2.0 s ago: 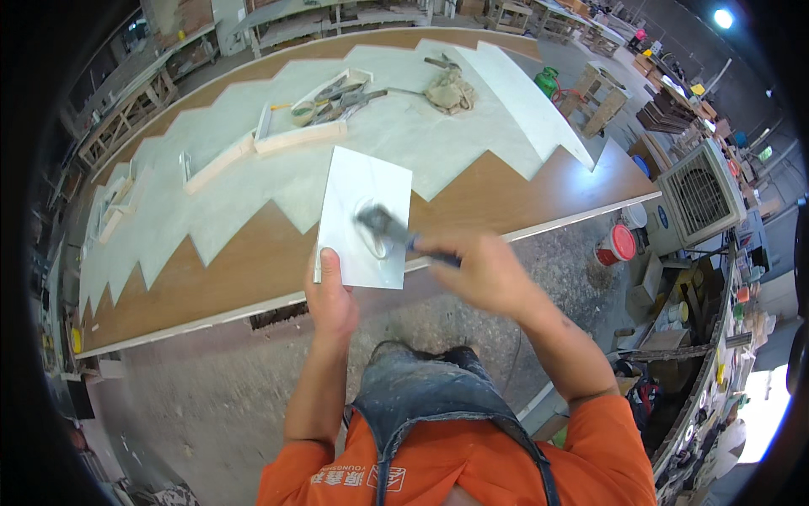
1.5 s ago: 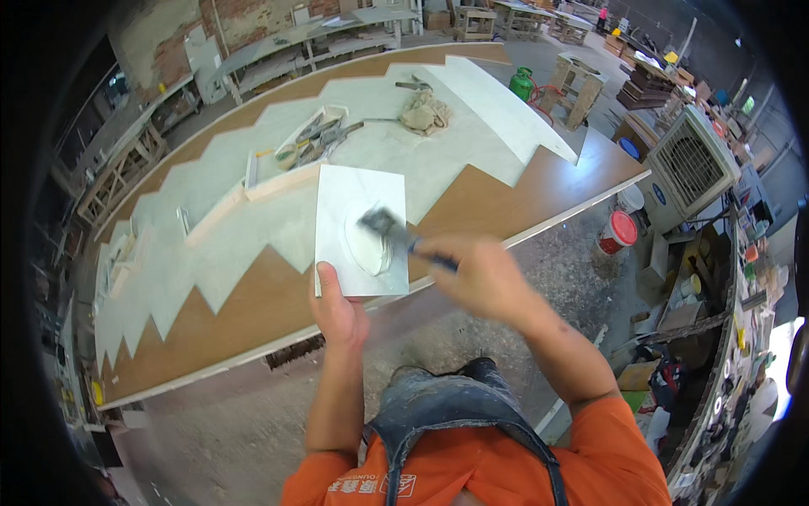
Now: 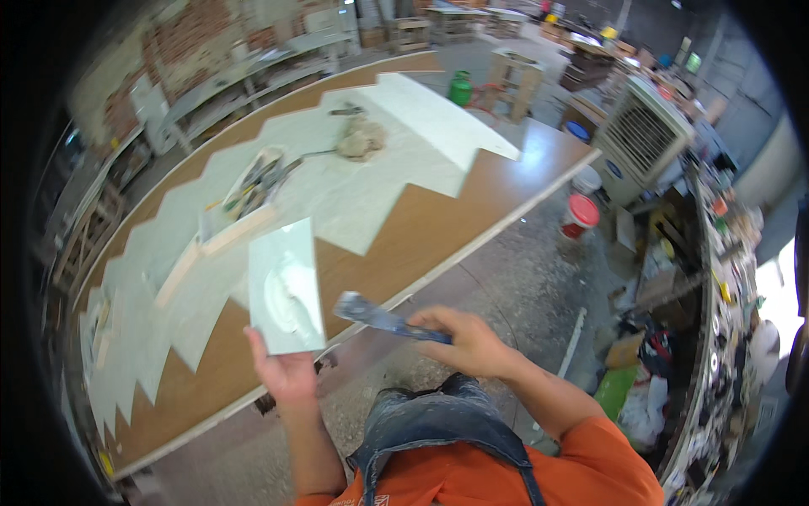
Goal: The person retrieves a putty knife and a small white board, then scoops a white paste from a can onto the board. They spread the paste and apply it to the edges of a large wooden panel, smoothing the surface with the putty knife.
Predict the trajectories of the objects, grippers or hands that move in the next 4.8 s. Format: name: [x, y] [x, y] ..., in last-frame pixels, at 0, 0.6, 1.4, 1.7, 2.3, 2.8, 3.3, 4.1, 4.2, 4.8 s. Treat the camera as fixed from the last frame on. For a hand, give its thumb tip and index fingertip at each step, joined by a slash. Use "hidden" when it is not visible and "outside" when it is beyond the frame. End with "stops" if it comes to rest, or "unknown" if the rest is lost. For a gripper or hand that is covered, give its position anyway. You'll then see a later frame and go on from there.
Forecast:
small white mixing board: [286, 288] [312, 300] [341, 342] [328, 326] [284, 314] [313, 291] [316, 269] [329, 299] [321, 298] [303, 296]
blue-handled putty knife: [394, 324] [400, 322] [377, 316] [344, 358] [334, 295] [358, 284] [370, 271] [361, 307] [352, 290] [344, 279]
left hand: [248, 328]/[265, 301] [260, 329]/[286, 302] [312, 346]/[323, 334] [293, 330]/[311, 325] [256, 355]/[265, 330] [284, 330]/[291, 311] [279, 304]/[289, 281] [289, 311]/[304, 297] [280, 315]/[296, 299] [260, 333]/[276, 306]
right hand: [422, 339]/[412, 316] [419, 327]/[398, 318] [399, 308]/[389, 304] [372, 342]/[370, 336] [357, 320]/[346, 305] [393, 315]/[377, 297] [398, 306]/[385, 283] [385, 307]/[380, 307] [382, 293]/[373, 291] [375, 294]/[360, 274]

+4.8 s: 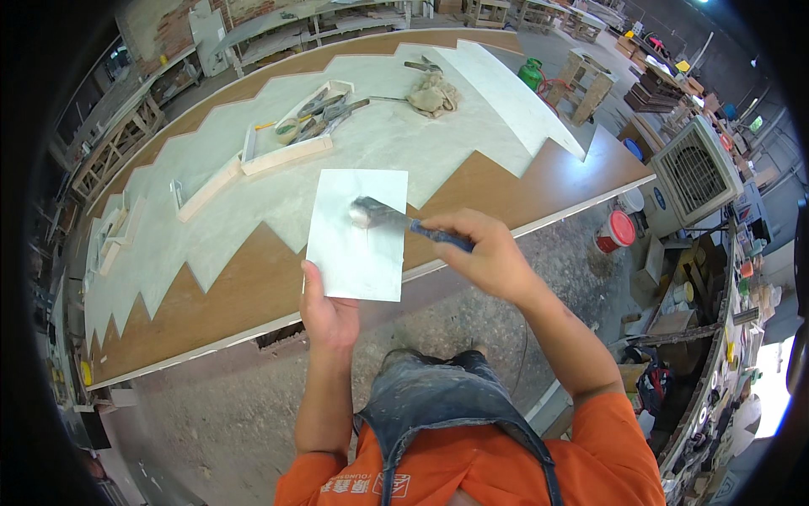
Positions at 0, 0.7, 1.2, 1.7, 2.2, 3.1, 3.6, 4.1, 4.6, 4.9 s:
small white mixing board: [358, 234] [334, 227] [326, 241] [350, 245] [367, 221] [386, 256] [316, 226] [337, 241] [335, 233] [324, 232]
blue-handled putty knife: [415, 225] [438, 318] [412, 287] [402, 259] [433, 243] [410, 289] [414, 296] [417, 279] [428, 308] [433, 300]
left hand: [301, 263]/[325, 238] [290, 266]/[310, 240] [302, 295]/[302, 265] [314, 279]/[317, 259] [320, 254]/[329, 234] [362, 252]/[368, 242] [295, 271]/[299, 247] [285, 273]/[309, 246] [288, 272]/[310, 244] [293, 273]/[305, 248]
right hand: [444, 249]/[433, 225] [462, 328]/[451, 308] [438, 306]/[428, 288] [431, 288]/[415, 267] [457, 279]/[446, 256] [453, 285]/[440, 284] [435, 294]/[420, 287] [440, 303]/[431, 280] [454, 321]/[442, 303] [458, 316]/[447, 298]

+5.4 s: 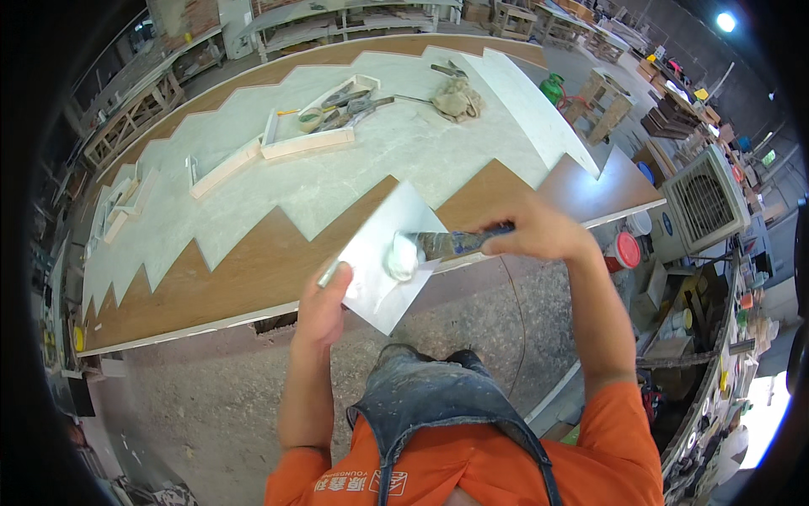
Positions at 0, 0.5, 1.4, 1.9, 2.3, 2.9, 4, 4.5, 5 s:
small white mixing board: [388, 256] [368, 243] [366, 221] [367, 209] [361, 205] [410, 237] [392, 223] [396, 230] [416, 231]
blue-handled putty knife: [460, 242] [408, 229] [431, 248] [468, 288] [458, 283] [470, 251] [472, 300] [466, 310] [504, 253]
left hand: [342, 264]/[355, 250] [322, 252]/[342, 241] [314, 246]/[339, 226] [322, 238]/[339, 220] [335, 244]/[339, 222] [349, 233]/[372, 223] [335, 243]/[368, 225] [335, 243]/[368, 226] [349, 231]/[375, 217]
right hand: [487, 249]/[468, 232] [443, 234]/[434, 227] [452, 277]/[445, 251] [491, 311]/[483, 288] [478, 306]/[471, 284] [496, 274]/[486, 247] [478, 321]/[493, 295] [478, 329]/[475, 303] [512, 288]/[501, 271]

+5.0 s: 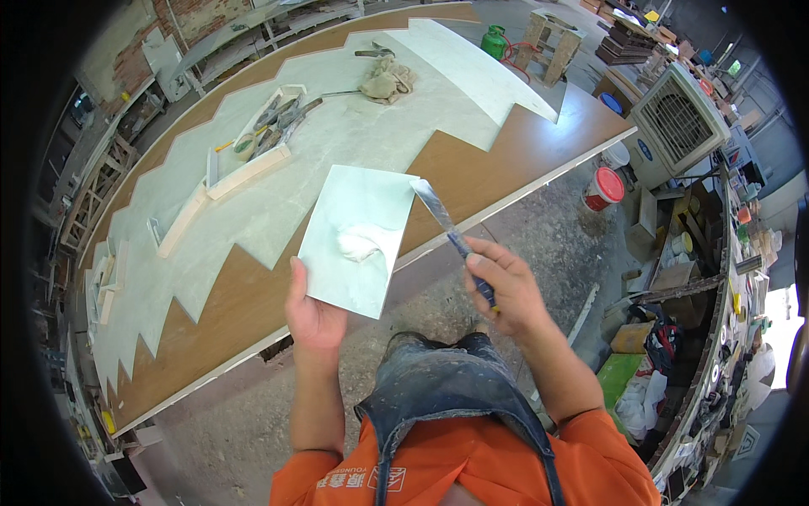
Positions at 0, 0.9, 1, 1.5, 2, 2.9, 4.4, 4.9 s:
small white mixing board: [358, 239] [390, 276] [382, 263] [311, 225] [350, 230] [370, 219] [536, 130] [535, 128]
blue-handled putty knife: [455, 239] [407, 276] [407, 276] [409, 278] [413, 254] [462, 260] [630, 151] [624, 154]
left hand: [289, 260]/[316, 235] [360, 264]/[369, 258] [350, 258]/[361, 254] [284, 270]/[293, 245] [295, 259]/[322, 235] [309, 236]/[337, 219] [533, 108]/[525, 121] [531, 105]/[524, 119]
right hand: [469, 276]/[458, 258] [436, 269]/[427, 262] [428, 285]/[426, 278] [429, 276]/[417, 272] [434, 280]/[423, 254] [489, 290]/[483, 262] [631, 154]/[628, 154] [624, 157]/[622, 159]

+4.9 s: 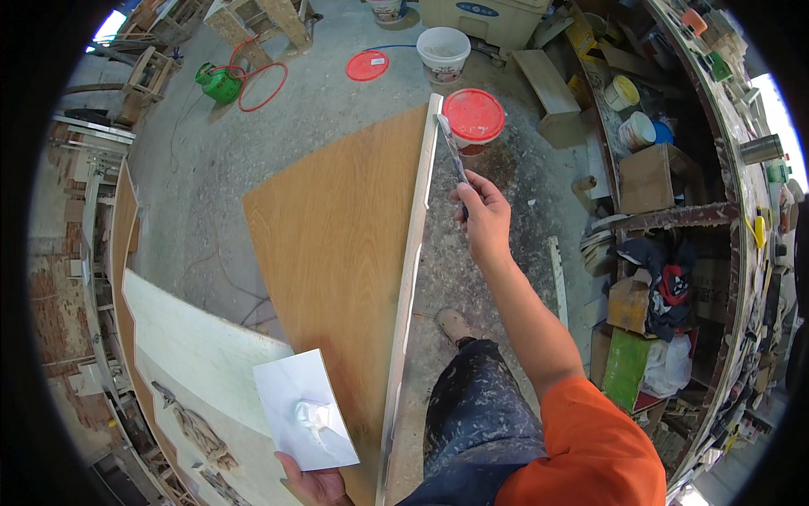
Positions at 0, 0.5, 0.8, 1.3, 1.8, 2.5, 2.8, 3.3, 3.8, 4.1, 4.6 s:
small white mixing board: [305, 410] [312, 435] [315, 478] [307, 464] [310, 449] [316, 475] [316, 486] [318, 491] outside outside outside
blue-handled putty knife: [458, 167] [405, 383] [387, 495] [464, 328] [446, 249] [442, 350] [425, 362] [416, 374] outside outside [416, 436]
left hand: [274, 452]/[287, 422] [288, 479]/[294, 450] outside/[298, 485] [292, 505]/[291, 478] [288, 493]/[292, 462] outside/[298, 485] outside/[301, 496] outside/[303, 500] outside outside outside
right hand: [462, 185]/[460, 175] [448, 388]/[432, 365] [421, 502]/[401, 494] [472, 354]/[465, 328] [450, 270]/[449, 251] [454, 369]/[446, 347] [431, 380]/[429, 356] [416, 395]/[421, 373] outside outside [421, 451]/[420, 431]

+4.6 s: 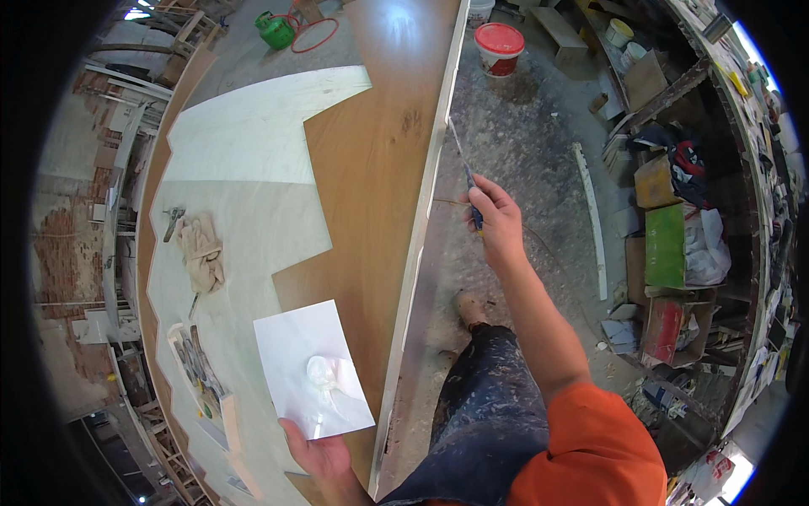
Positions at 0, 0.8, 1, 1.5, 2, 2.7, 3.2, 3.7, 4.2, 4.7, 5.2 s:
small white mixing board: [312, 371] [315, 367] [315, 370] [314, 393] [319, 460] [316, 469] [318, 467] [321, 474] [320, 493] [308, 501] [316, 492]
blue-handled putty knife: [468, 172] [446, 257] [439, 272] [429, 289] [394, 481] [434, 385] [417, 371] [423, 382] outside [403, 495] [411, 400]
left hand: [277, 420]/[287, 387] [276, 415]/[288, 385] [278, 417]/[289, 386] [280, 443]/[289, 409] [297, 496]/[300, 468] [297, 504]/[299, 478] [297, 503]/[301, 477] outside/[303, 482] outside/[306, 498] outside outside/[301, 498]
right hand: [473, 191]/[471, 178] [456, 282]/[454, 259] [444, 298]/[443, 275] [429, 312]/[431, 293] [422, 490]/[403, 478] [441, 406]/[439, 382] [417, 392]/[422, 369] [422, 400]/[428, 379] outside outside/[415, 494] [414, 420]/[419, 398]

